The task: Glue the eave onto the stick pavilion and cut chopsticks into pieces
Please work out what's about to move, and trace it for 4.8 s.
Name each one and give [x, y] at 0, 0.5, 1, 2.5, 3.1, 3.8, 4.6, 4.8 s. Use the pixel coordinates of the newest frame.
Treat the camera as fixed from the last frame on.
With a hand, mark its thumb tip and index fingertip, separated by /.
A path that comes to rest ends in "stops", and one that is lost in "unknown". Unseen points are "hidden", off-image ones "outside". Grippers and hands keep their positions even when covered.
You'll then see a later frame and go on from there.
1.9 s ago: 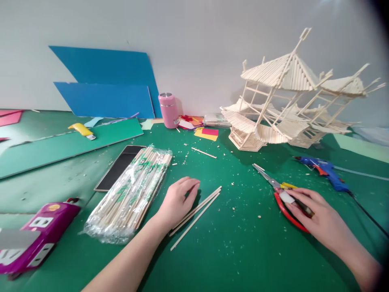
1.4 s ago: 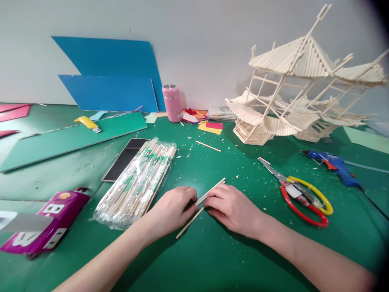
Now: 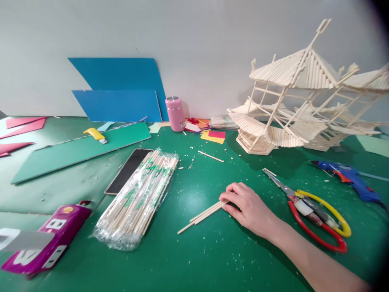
wooden chopstick piece: [210, 209] [208, 209] [214, 198] [242, 177] [246, 190] [234, 201] [219, 201] [219, 201]
wooden chopstick piece: [211, 212] [209, 211] [213, 202] [219, 196] [219, 196] [216, 197] stops
wooden chopstick piece: [200, 219] [206, 215] [218, 211] [225, 212] [225, 212] [222, 213] [217, 210] [217, 211]
right hand: [225, 205]/[222, 204] [226, 204]/[225, 207] [230, 205]/[231, 211] [247, 183]/[244, 189] [244, 182]/[245, 194] [233, 200]/[222, 187] [222, 208]/[223, 214] [222, 208]/[222, 213]

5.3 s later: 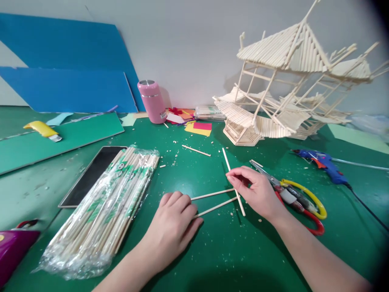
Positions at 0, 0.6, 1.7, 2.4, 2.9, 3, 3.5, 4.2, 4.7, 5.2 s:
wooden chopstick piece: [233, 181] [217, 192] [213, 183] [206, 190] [206, 187] [205, 188] [204, 190] [201, 193] [201, 193] [204, 193]
wooden chopstick piece: [210, 210] [219, 232] [216, 236] stops
left hand: [199, 216]/[198, 217] [201, 233]/[201, 244] [185, 204]/[185, 207] [182, 202]/[180, 204] [180, 203]/[180, 204] [179, 204]/[180, 205] [179, 202]/[178, 206] [178, 203]/[176, 209] [179, 203]/[180, 206] [180, 202]/[180, 206]
right hand: [231, 178]/[227, 179] [217, 193]/[210, 193] [220, 189]/[216, 180] [218, 187]/[209, 189] [217, 185]/[211, 187] [216, 184]/[210, 188] [214, 186]/[209, 190] [212, 189]/[205, 192] [213, 190]/[206, 192] [228, 181]/[217, 182]

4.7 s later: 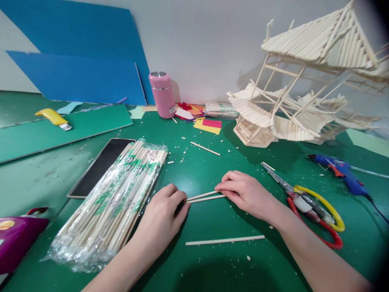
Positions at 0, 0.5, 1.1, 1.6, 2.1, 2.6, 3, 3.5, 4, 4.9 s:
left hand: [188, 202]/[187, 205] [188, 201]/[187, 205] [190, 200]/[187, 204] [190, 201]/[187, 205] [190, 200]/[187, 204] [189, 200]/[187, 203] [189, 200]/[187, 204] [188, 200]/[187, 198] [188, 200]/[189, 198] [192, 201]/[194, 193]
right hand: [222, 191]/[215, 192] [239, 183]/[227, 182] [248, 192]/[236, 181] [247, 189]/[235, 181] [247, 189]/[236, 183] [247, 189]/[236, 183] [247, 189]/[235, 183] [250, 183]/[239, 180] [248, 190]/[242, 188] [247, 181]/[242, 180]

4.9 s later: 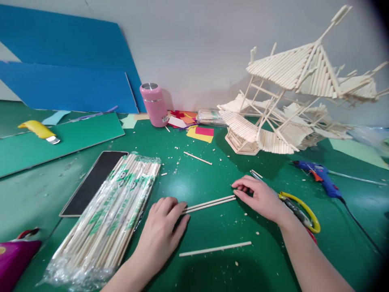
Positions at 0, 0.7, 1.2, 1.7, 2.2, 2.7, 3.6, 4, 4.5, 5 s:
left hand: [185, 215]/[187, 206] [221, 233]/[212, 209] [221, 229]/[211, 205] [219, 228]/[212, 204] [223, 230]/[212, 205] [225, 229]/[212, 205] [226, 229]/[212, 204] [225, 228]/[211, 204] stops
right hand: [237, 192]/[232, 190] [220, 197]/[216, 192] [217, 199]/[214, 192] [235, 189]/[230, 183] [236, 190]/[230, 188] [236, 191]/[231, 192] [236, 190]/[232, 190] [224, 196]/[220, 197] [232, 194]/[228, 194] [229, 197]/[232, 200]

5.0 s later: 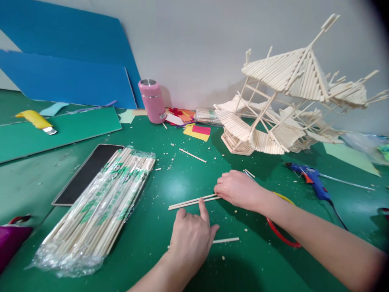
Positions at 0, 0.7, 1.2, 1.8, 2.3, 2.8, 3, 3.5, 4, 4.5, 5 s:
wooden chopstick piece: [198, 200] [198, 199] [198, 199] [198, 200] [197, 205] [196, 204] [196, 204] [196, 205] stops
wooden chopstick piece: [198, 203] [198, 204] [198, 208] [198, 210] [198, 212] [196, 214] [197, 213] [196, 213] [196, 216] stops
left hand: [212, 223]/[203, 201] [212, 225]/[203, 202] [194, 218]/[203, 207] [196, 217]/[201, 211] [196, 218]/[202, 212] [197, 219]/[203, 212] [197, 220]/[203, 211] [196, 218]/[201, 212] [197, 219]/[202, 218] [195, 218]/[200, 218] [199, 218]/[202, 220]
right hand: [220, 195]/[222, 197] [219, 195]/[222, 197] [220, 195]/[221, 197] [220, 196]/[222, 198] [220, 199]/[221, 203] [217, 200]/[219, 204] [217, 200]/[219, 204] [217, 200]/[218, 203] [217, 201]/[217, 204] [220, 198]/[215, 200] [216, 214]/[212, 215]

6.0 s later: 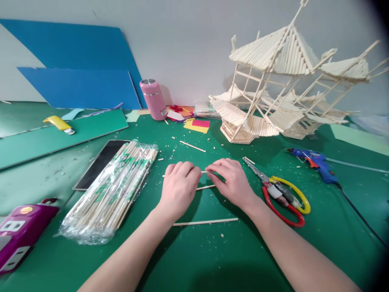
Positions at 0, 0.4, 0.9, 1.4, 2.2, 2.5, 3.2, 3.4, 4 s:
wooden chopstick piece: [194, 173] [188, 171] [205, 179] [211, 204] [207, 196] [206, 196] [207, 191] stops
left hand: [201, 174]/[200, 174] [190, 173]/[193, 172] [204, 181]/[202, 190] [214, 190]/[218, 197] [209, 185]/[213, 190] [209, 184]/[212, 190] [213, 186]/[214, 192] stops
right hand: [208, 174]/[205, 171] [215, 169]/[218, 153] [222, 159]/[218, 157] [217, 159]/[214, 152] [214, 178]/[210, 156] [214, 177]/[211, 156] [218, 174]/[214, 156] stops

